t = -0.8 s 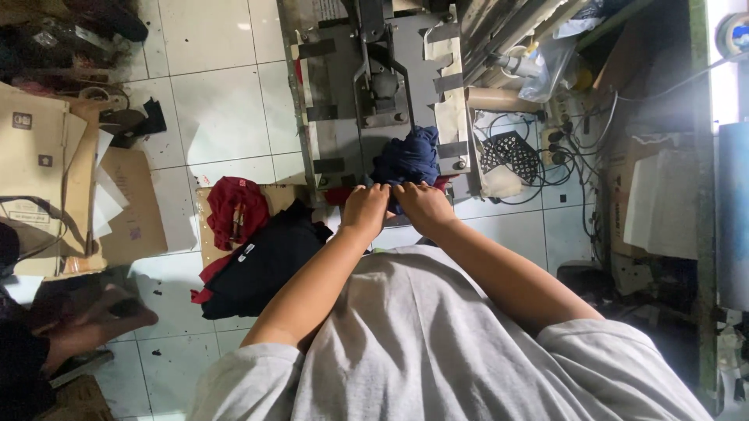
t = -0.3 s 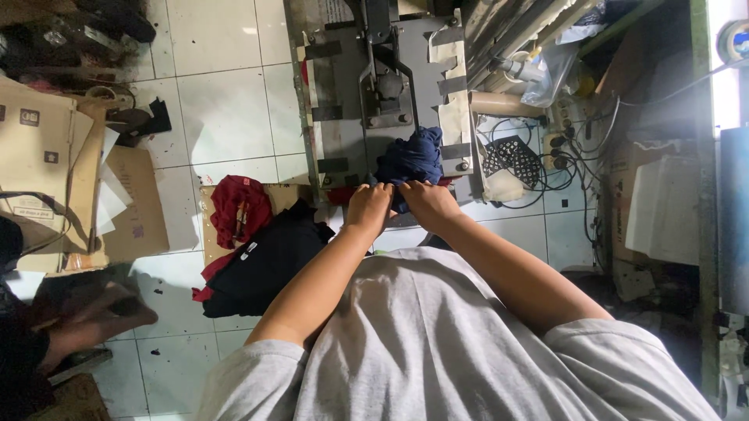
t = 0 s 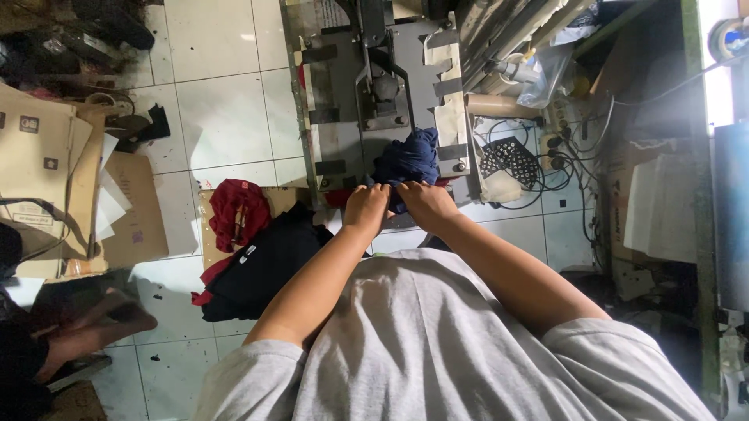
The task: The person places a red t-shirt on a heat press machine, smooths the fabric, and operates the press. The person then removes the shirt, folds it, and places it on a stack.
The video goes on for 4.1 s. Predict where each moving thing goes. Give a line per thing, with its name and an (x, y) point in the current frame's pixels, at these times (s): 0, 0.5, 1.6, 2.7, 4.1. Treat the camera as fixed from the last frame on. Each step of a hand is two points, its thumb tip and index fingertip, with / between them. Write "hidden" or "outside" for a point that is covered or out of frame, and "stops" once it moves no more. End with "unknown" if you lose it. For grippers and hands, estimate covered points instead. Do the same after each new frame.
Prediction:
heat press upper arm with navy cloth-wrapped handle: (405, 164) (405, 164) (405, 164) outside outside
left hand: (388, 215)/(385, 195) (388, 217)/(386, 193) (387, 209)/(384, 189) outside (385, 167)/(386, 158)
right hand: (411, 205)/(404, 193) (411, 205)/(402, 193) (408, 211)/(402, 195) outside (412, 166)/(406, 160)

